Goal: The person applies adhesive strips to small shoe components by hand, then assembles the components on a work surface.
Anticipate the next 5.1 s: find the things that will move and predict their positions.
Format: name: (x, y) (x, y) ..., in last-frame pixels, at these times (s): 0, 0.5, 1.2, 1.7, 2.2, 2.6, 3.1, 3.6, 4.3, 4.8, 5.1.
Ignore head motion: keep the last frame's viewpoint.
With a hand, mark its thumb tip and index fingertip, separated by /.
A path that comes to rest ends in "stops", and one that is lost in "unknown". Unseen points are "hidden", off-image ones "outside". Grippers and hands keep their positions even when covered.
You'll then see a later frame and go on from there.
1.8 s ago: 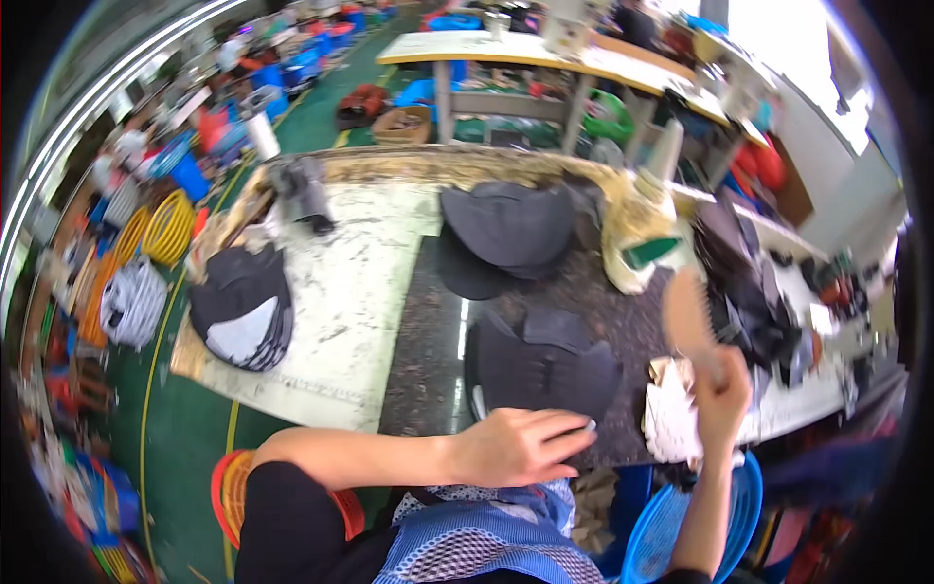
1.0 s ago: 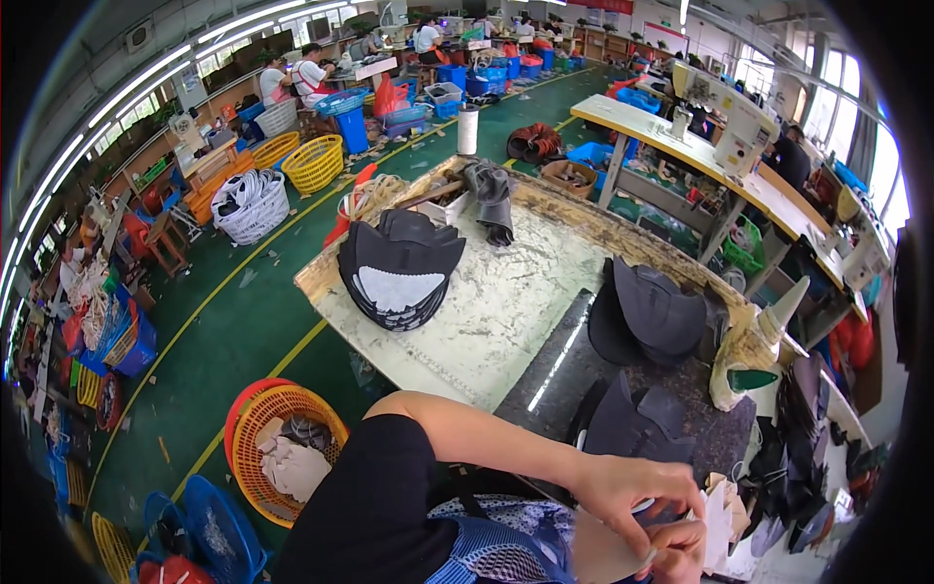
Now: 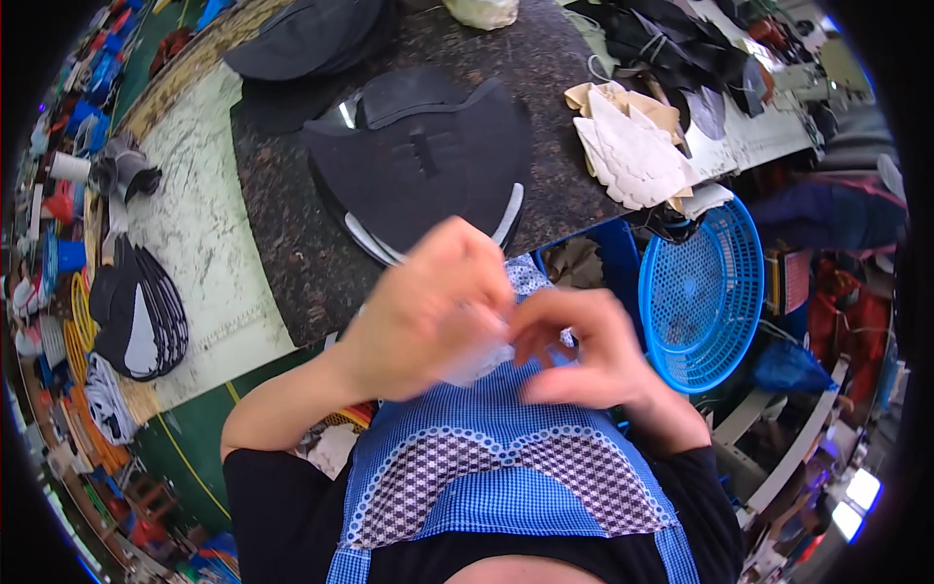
white serrated adhesive piece: (476, 358) (449, 218) (428, 223) hidden hidden hidden hidden hidden hidden hidden hidden
white serrated adhesive piece: (636, 152) (636, 152) (636, 152) (609, 144) (572, 221) (565, 234) (545, 316) (576, 283) (349, 315) (370, 349) (285, 339)
black shoe upper: (304, 36) (304, 36) (315, 27) (422, 162) stops
left hand: (483, 326)/(489, 311) (398, 218)/(383, 198) (298, 62)/(306, 37) (466, 281)/(467, 237) (553, 204)/(542, 201) (558, 209)/(543, 226) (570, 275)/(552, 293) (538, 295)/(558, 323) (244, 153)/(269, 245) (218, 183)/(271, 283) (140, 216)/(199, 287)
right hand: (516, 386)/(511, 345) (482, 206)/(506, 201) (653, 179)/(663, 161) (625, 168)/(639, 156) (610, 219)/(592, 205) (611, 233)/(592, 229) (601, 286)/(592, 294) (632, 192)/(561, 199) (582, 267)/(576, 246) (451, 330)/(439, 324) (609, 276)/(594, 285)

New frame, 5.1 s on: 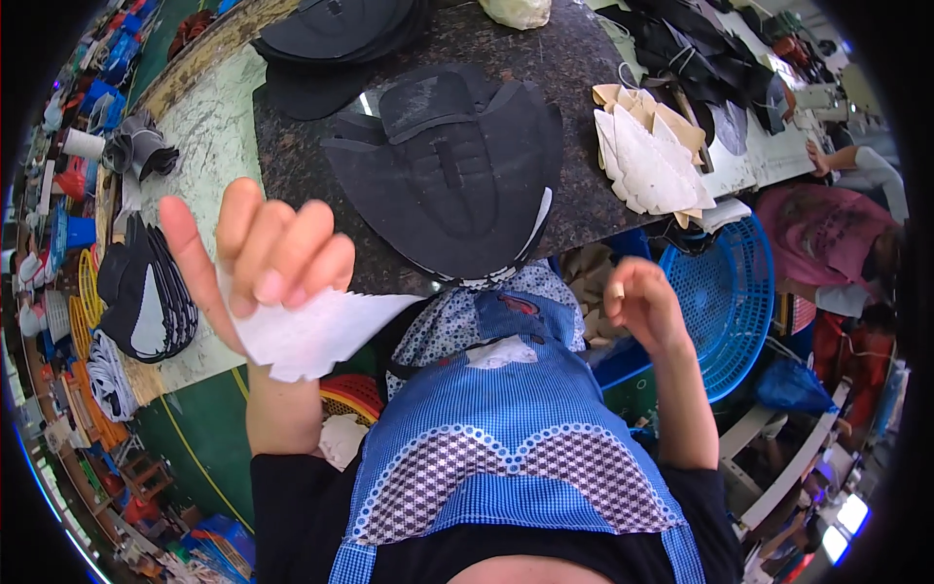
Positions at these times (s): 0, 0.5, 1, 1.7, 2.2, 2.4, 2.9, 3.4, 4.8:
white serrated adhesive piece: (309, 330) (498, 355) (475, 230) (448, 234) hidden hidden hidden hidden hidden
white serrated adhesive piece: (648, 164) (648, 164) (648, 164) (648, 164) (683, 138) (675, 147) (617, 130) (594, 255) (589, 368)
black shoe upper: (339, 25) (339, 25) (341, 21) (345, 16) (456, 156) stops
left hand: (164, 195)/(225, 273) (450, 357)/(448, 252) (418, 233)/(402, 228) (295, 19)/(297, 8) (498, 258)/(505, 209) (634, 199)/(619, 157) (589, 148)/(594, 173) (643, 252)/(664, 164) (610, 322)/(643, 215)
right hand: (630, 283)/(615, 292) (532, 349)/(518, 332) (507, 224)/(536, 209) (662, 181)/(678, 166) (688, 158)/(681, 152) (692, 184)/(664, 168) (602, 319)/(585, 275) (567, 286)/(570, 258) (606, 317)/(599, 333)

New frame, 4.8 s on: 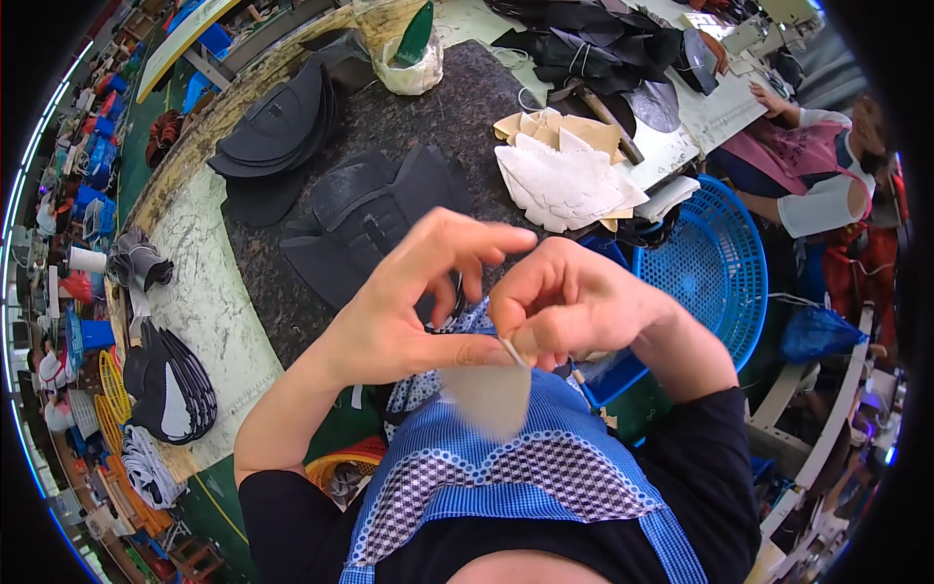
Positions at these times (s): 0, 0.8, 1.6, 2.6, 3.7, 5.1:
white serrated adhesive piece: (489, 394) (311, 353) (412, 286) (415, 284) hidden hidden
white serrated adhesive piece: (558, 182) (558, 182) (558, 182) (561, 185) (541, 183) (344, 343)
black shoe upper: (273, 124) (273, 124) (273, 124) (312, 112) (383, 226) (383, 226)
left hand: (506, 352)/(514, 252) (222, 254)/(281, 316) (381, 298)/(368, 290) (288, 206)/(295, 186) (550, 176)/(539, 151) (196, 241)/(244, 301)
right hand: (509, 347)/(513, 361) (607, 307)/(602, 295) (444, 266)/(478, 249) (579, 201)/(595, 153) (540, 183)/(540, 145) (605, 279)/(607, 268)

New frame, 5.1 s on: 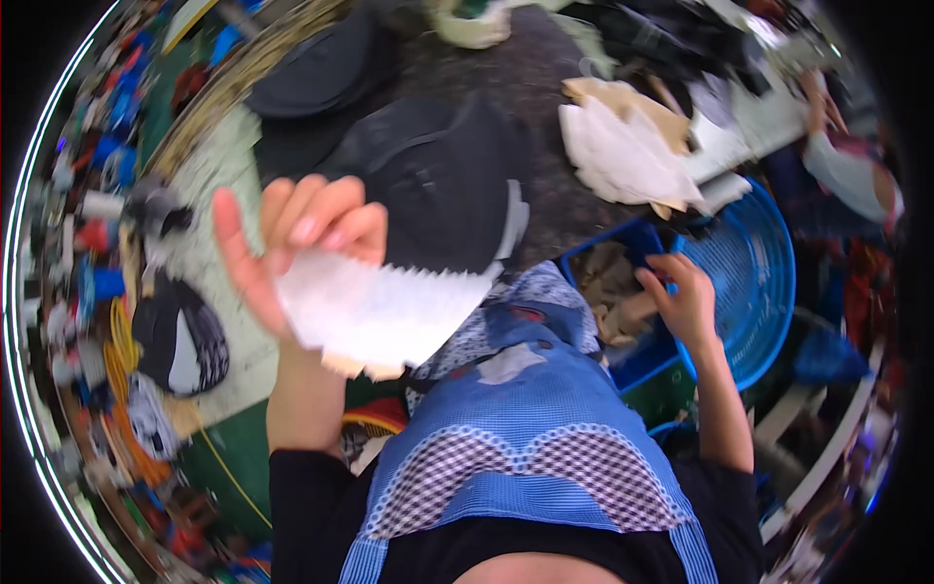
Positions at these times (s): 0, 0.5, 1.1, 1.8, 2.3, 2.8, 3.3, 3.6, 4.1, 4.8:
white serrated adhesive piece: (379, 310) (276, 353) (266, 379) (475, 354) (433, 250) (435, 245) (435, 245) hidden hidden hidden
white serrated adhesive piece: (620, 153) (620, 153) (620, 153) (620, 153) (620, 153) (620, 153) (620, 153) (620, 153) (606, 143) (631, 123)
black shoe upper: (314, 70) (314, 70) (314, 70) (314, 70) (314, 70) (314, 70) (300, 50) (421, 186) (410, 181) (410, 181)
left hand: (213, 193)/(266, 260) (169, 432)/(260, 355) (146, 488)/(205, 460) (500, 383)/(491, 310) (404, 265)/(378, 233) (364, 176)/(345, 187) (248, 68)/(248, 50) (459, 291)/(466, 257) (586, 266)/(599, 200) (624, 145)/(614, 124)
right hand: (645, 261)/(649, 249) (357, 347)/(355, 344) (383, 381)/(387, 388) (511, 370)/(504, 352) (485, 233)/(505, 229) (617, 292)/(632, 304) (656, 229)/(658, 228) (624, 184)/(654, 164) (622, 179)/(650, 161) (631, 157)/(623, 140)

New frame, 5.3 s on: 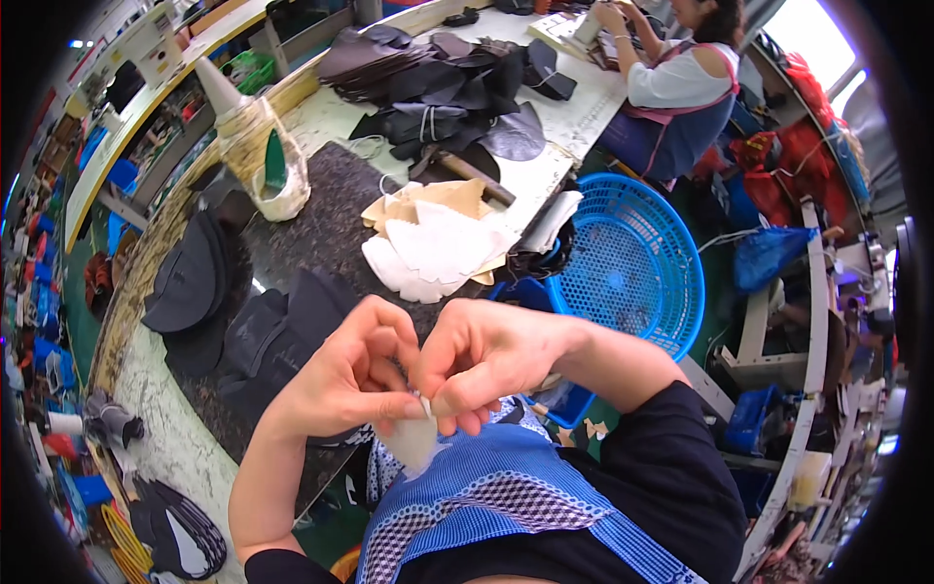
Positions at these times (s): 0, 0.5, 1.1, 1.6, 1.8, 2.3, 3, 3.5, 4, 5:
white serrated adhesive piece: (412, 435) (431, 364) (278, 502) (319, 407) (329, 404) (325, 408) hidden hidden hidden hidden
white serrated adhesive piece: (438, 245) (438, 245) (438, 245) (438, 245) (438, 245) (438, 245) (424, 256) (389, 346) (404, 451) (263, 472)
black shoe upper: (184, 274) (184, 274) (184, 274) (184, 274) (184, 274) (196, 274) (300, 354) (298, 365) stops
left hand: (425, 391)/(417, 388) (451, 382)/(446, 390) (179, 439)/(240, 470) (306, 415)/(274, 390) (313, 408)/(298, 408) (216, 294)/(202, 273) (376, 421)/(362, 391) (394, 337)/(392, 312) (404, 406)/(397, 376) (152, 396)/(211, 446)
right hand: (441, 405)/(451, 421) (439, 321)/(422, 340) (451, 396)/(450, 379) (359, 373)/(388, 356) (358, 373)/(386, 350) (402, 431)/(347, 384) (467, 263)/(463, 243) (419, 306)/(410, 295) (418, 396)/(417, 413) (509, 330)/(507, 320)

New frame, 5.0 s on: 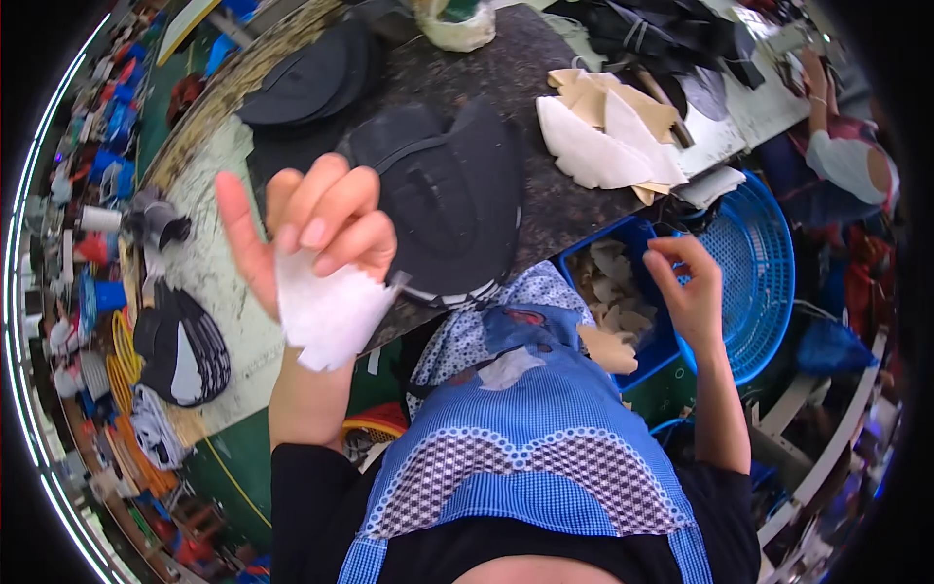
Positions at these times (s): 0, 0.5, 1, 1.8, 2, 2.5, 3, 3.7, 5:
white serrated adhesive piece: (330, 310) (351, 346) (356, 357) (332, 331) (337, 333) (354, 361) (305, 341) (347, 365) (279, 363)
left hand: (217, 174)/(275, 256) (232, 212)/(287, 291) (223, 237)/(270, 296) (218, 231)/(257, 274) (227, 218)/(270, 271) (223, 242)/(270, 298) (190, 258)/(219, 292) (202, 271)/(258, 332) (163, 310)/(182, 324)
right hand: (646, 259)/(646, 249) (430, 349)/(425, 343) (440, 335)/(413, 332) (528, 308)/(511, 283) (435, 329)/(422, 309) (434, 340)/(420, 331) (577, 299)/(579, 287) (423, 342)/(421, 342) (528, 329)/(531, 338)

